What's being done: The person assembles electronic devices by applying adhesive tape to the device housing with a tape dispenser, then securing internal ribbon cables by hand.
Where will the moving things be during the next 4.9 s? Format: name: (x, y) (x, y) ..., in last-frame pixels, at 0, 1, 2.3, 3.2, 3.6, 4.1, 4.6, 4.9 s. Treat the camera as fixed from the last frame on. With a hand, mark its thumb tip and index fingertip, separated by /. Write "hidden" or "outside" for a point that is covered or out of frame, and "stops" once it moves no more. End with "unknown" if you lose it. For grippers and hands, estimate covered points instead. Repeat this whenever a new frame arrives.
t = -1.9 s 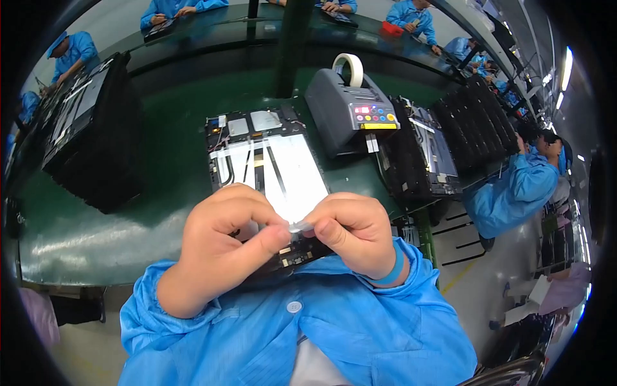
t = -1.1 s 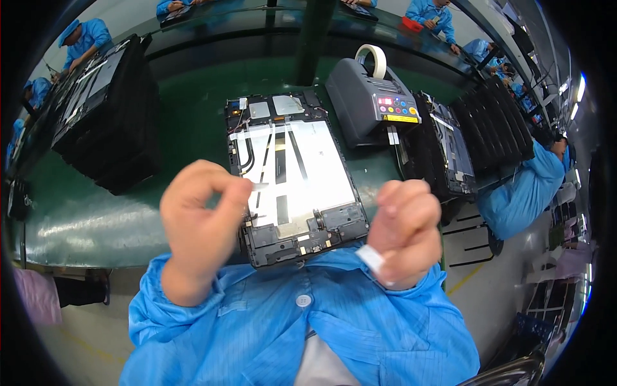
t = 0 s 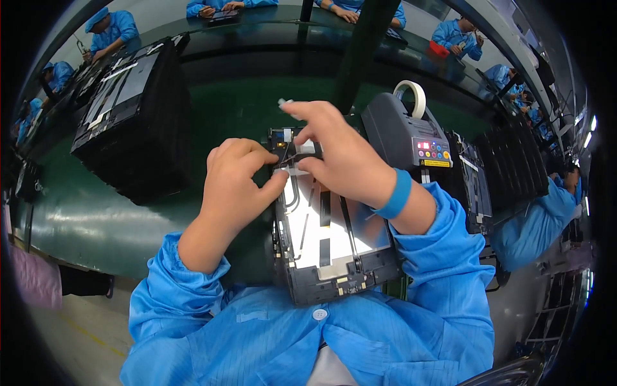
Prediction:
short white tape strip: (283, 103) (286, 140) (289, 154) (281, 163) (288, 161) (295, 156) (295, 153) (287, 142)
left hand: (274, 176)/(270, 162) (285, 191)/(284, 163) (289, 188)/(286, 160) (295, 197)/(287, 162) stops
right hand: (305, 154)/(290, 104) (307, 150)/(294, 134) (304, 152)/(309, 153) (300, 161)/(307, 160) (305, 155)/(310, 149) (301, 148)/(309, 150) (299, 150)/(308, 144) (305, 145)/(299, 144)

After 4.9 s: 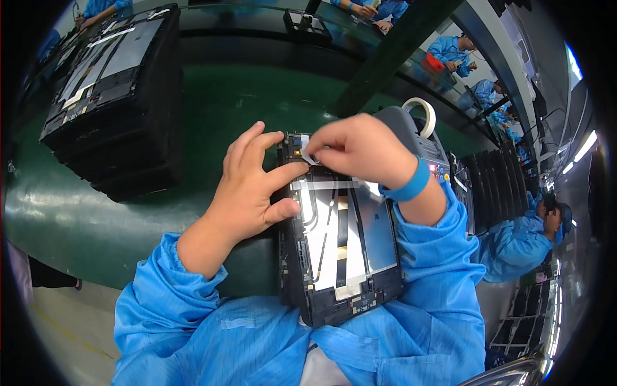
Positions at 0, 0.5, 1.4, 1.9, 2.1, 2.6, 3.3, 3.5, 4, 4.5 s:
tablet housing with silver plate: (343, 225) (343, 225) (343, 225) (325, 218) (313, 218) (293, 248) stops
short white tape strip: hidden hidden hidden (368, 192) (362, 196) (365, 139) (322, 131) (349, 128) (323, 185) (332, 179)
left hand: (309, 214)/(296, 168) (310, 220)/(295, 156) (364, 288)/(353, 286) (257, 216)/(267, 195) (245, 220)/(265, 207) (335, 244)/(356, 192) (314, 219)/(327, 188) (317, 207)/(324, 186) (311, 186)/(319, 179) (324, 193)/(320, 183)
right hand: (322, 155)/(313, 152) (338, 185)/(316, 166) (392, 257)/(403, 249) (394, 226)/(379, 196) (381, 235)/(370, 202) (380, 174)/(382, 146) (336, 182)/(335, 130) (352, 174)/(366, 127) (336, 181)/(337, 162) (345, 169)/(353, 157)

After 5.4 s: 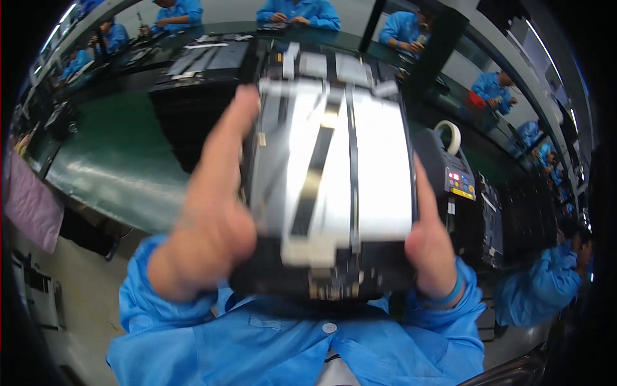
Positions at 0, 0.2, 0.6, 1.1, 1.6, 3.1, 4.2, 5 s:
tablet housing with silver plate: (330, 164) (234, 39) (206, 47) (190, 51) stops
short white tape strip: hidden hidden hidden (466, 200) (444, 197) (302, 154) (310, 183) (323, 168)
short white tape strip: hidden hidden hidden (470, 202) (448, 199) (305, 140) (305, 171) (331, 149)
left hand: (228, 214)/(254, 98) (121, 18)/(189, 0) (150, 26)/(191, 28) (198, 202)/(219, 161) (273, 222)/(271, 188) (301, 190)/(301, 180) (304, 200)/(309, 175) (304, 207)/(308, 177)
right hand: (421, 232)/(399, 153) (295, 41)/(283, 31) (232, 45)/(236, 48) (497, 179)/(490, 160) (449, 199)/(438, 206) (317, 169)/(316, 155) (317, 180)/(319, 175) (328, 157)/(330, 165)

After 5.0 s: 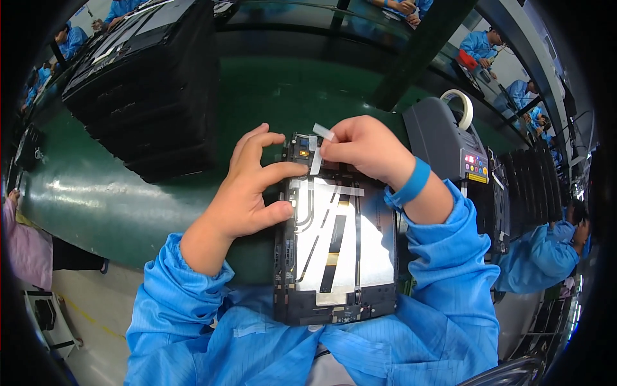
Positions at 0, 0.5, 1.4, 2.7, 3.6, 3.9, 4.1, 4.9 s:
short white tape strip: (316, 161) (315, 153) (168, 121) stops
short white tape strip: (323, 131) (319, 132) (318, 259) (362, 128) (362, 168) (362, 173) (368, 171) (359, 173)
left hand: (298, 216)/(298, 171) (304, 215)/(299, 172) (327, 270)/(332, 246) (354, 198)/(365, 177) (358, 168)/(360, 166) (357, 171)/(353, 166) stops
right hand: (321, 145)/(325, 152) (315, 151)/(328, 158) (337, 268)/(338, 250) (369, 168)/(369, 138) (373, 172)/(375, 170) (372, 173)/(378, 173) (376, 170)/(379, 172) (370, 180)/(380, 171)

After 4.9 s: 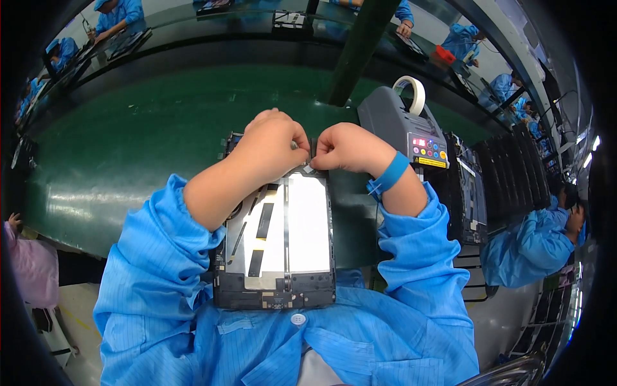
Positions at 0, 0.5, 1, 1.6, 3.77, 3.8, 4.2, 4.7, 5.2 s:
tablet housing with silver plate: (277, 222) (277, 222) (215, 200) (150, 170) stops
short white tape strip: (308, 168) (175, 129) stops
short white tape strip: hidden (418, 177) (418, 177) (416, 170) (234, 183) (234, 185) (236, 182) (247, 173) (246, 162)
short white tape strip: hidden (423, 178) (423, 178) (421, 171) (223, 172) (222, 171) (240, 153) (252, 150) (259, 134)
left hand: (297, 161)/(297, 158) (257, 205)/(253, 158) (151, 214)/(142, 140) (115, 173)/(115, 148) (229, 201)/(233, 179) stops
right hand: (312, 171)/(325, 163) (328, 204)/(342, 169) (270, 265)/(286, 169) (418, 171)/(410, 177) (244, 170)/(242, 169) (242, 172)/(239, 171) (245, 175)/(242, 165) (251, 166)/(258, 166) (255, 159)/(269, 148)

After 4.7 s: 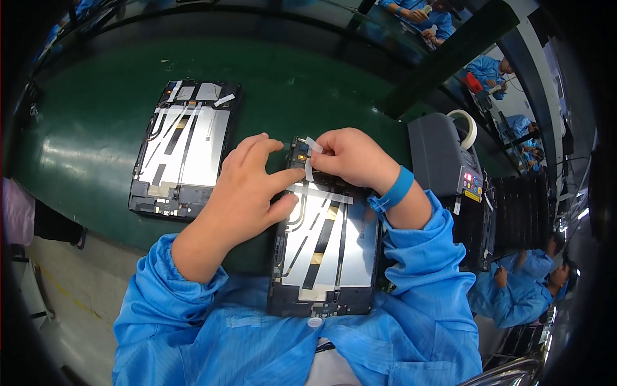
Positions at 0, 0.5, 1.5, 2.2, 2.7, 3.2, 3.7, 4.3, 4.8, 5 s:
tablet housing with silver plate: (325, 232) (325, 232) (325, 232) (325, 232) (325, 232) (325, 232) (325, 232) (325, 232) (265, 186) (187, 126)
short white tape strip: (308, 170) (309, 158) stops
short white tape strip: (314, 145) (325, 130) hidden (393, 253) (394, 164) (368, 140) (346, 183) (351, 178) stops
left hand: (285, 198)/(295, 175) (283, 197)/(296, 174) (321, 260)/(318, 237) (381, 256)/(380, 247) (352, 206)/(369, 187) (337, 203)/(356, 185) (341, 193)/(352, 178) (341, 178)/(353, 135) (168, 159)/(196, 118) (119, 84)/(152, 78)
right hand: (313, 163)/(316, 163) (317, 156)/(333, 147) (323, 247)/(320, 235) (394, 254)/(397, 245) (388, 189)/(389, 172) (358, 179)/(364, 148) (360, 180)/(361, 181) (369, 192)/(378, 183) (312, 232)/(336, 165) (213, 161)/(247, 121)

